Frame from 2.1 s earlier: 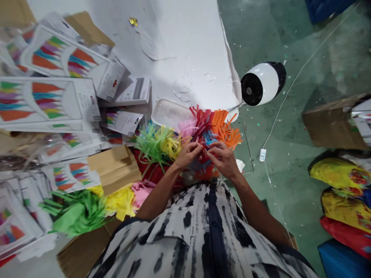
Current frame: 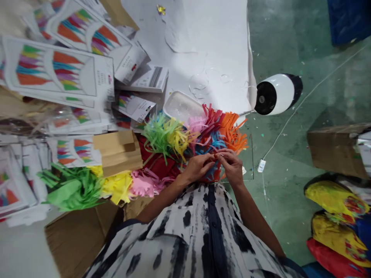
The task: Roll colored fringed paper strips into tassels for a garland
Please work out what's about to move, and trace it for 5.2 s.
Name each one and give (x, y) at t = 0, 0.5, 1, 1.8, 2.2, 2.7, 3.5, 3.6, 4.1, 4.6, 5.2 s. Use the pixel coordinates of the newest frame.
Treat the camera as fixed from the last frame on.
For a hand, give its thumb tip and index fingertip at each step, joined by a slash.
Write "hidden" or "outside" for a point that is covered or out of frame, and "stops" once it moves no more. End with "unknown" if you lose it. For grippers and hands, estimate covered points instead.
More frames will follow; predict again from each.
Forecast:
red paper tassel: (212, 164) (204, 166) (203, 169) hidden hidden hidden hidden hidden hidden hidden hidden
pink paper tassel: (196, 125) (196, 125) (192, 126) (201, 142) (200, 146) (202, 147) (203, 150) (204, 150) (204, 157) (203, 158) (195, 167)
left hand: (215, 163)/(215, 160) (196, 157)/(202, 154) (193, 146)/(200, 142) (215, 152)/(212, 150) (208, 149)/(206, 148) (209, 151)/(206, 151) (210, 157)/(209, 157) (211, 157)/(209, 158) (212, 158)/(211, 159) (213, 159)/(212, 152) (187, 161)/(191, 159)
right hand: (218, 156)/(216, 156) (220, 158)/(217, 157) (218, 161)/(214, 160) (215, 151)/(213, 151) (212, 151)/(210, 152) (209, 155)/(211, 160) (211, 158)/(212, 160) (211, 158)/(212, 161) (210, 162)/(213, 164) (212, 158)/(213, 159) (215, 155)/(215, 157)

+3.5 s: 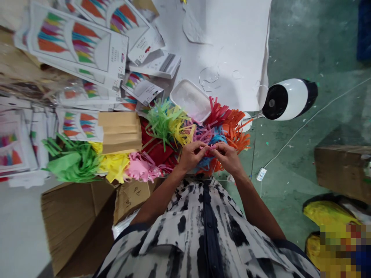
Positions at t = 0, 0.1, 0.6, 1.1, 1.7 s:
pink paper tassel: (203, 142) (204, 142) (202, 149) (202, 150) (193, 159)
left hand: (209, 148)/(208, 149) (210, 148)/(208, 150) (211, 149)/(210, 151) (212, 151)/(211, 144) (185, 151)/(189, 150)

